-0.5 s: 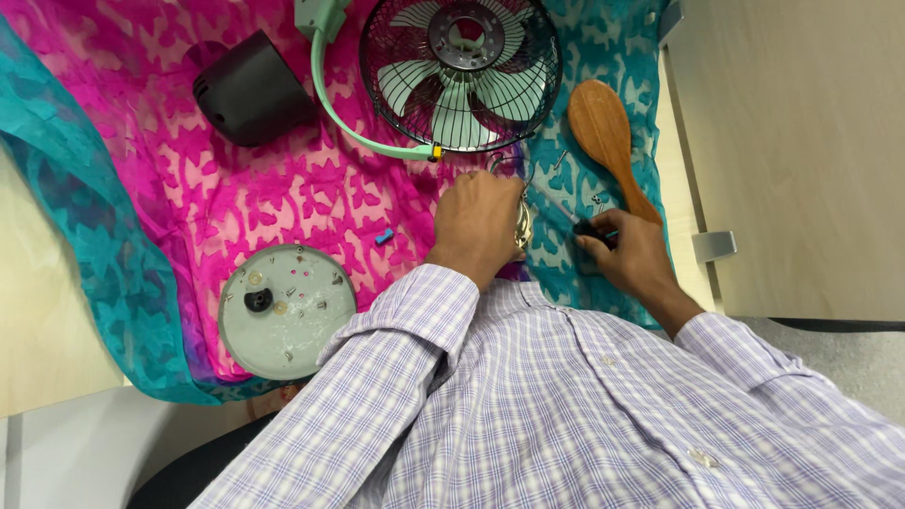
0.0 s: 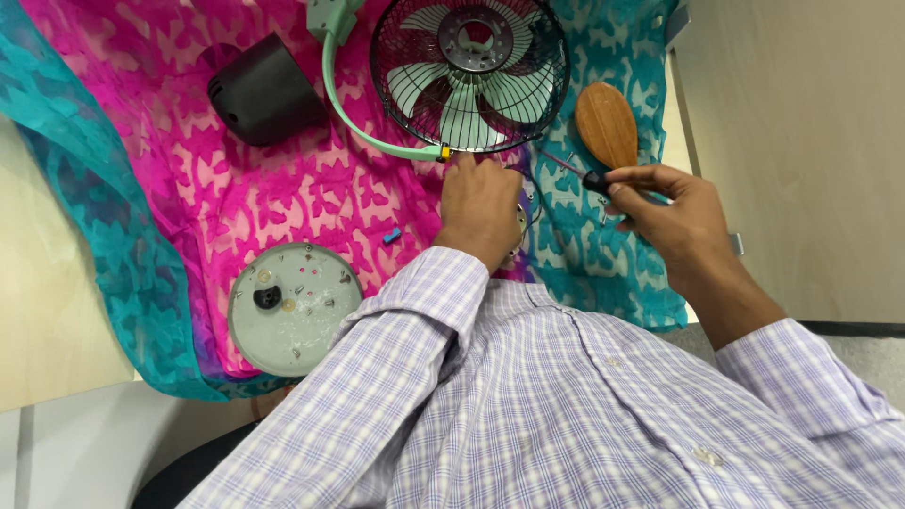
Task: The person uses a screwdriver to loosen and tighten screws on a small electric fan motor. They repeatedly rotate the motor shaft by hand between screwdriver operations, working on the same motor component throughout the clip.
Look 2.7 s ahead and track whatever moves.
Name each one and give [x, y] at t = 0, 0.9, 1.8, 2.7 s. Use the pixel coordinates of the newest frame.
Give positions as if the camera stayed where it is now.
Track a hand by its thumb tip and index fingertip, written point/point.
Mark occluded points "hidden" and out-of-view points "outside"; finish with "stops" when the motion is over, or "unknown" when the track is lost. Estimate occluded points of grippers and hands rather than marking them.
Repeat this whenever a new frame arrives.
small metal fan motor: [515, 226] [500, 242] stops
left hand: [503, 211]/[505, 197] [511, 289]/[500, 209] stops
right hand: [613, 192]/[615, 176] [620, 154]/[642, 152] [618, 163]/[641, 154] [613, 164]/[652, 144]

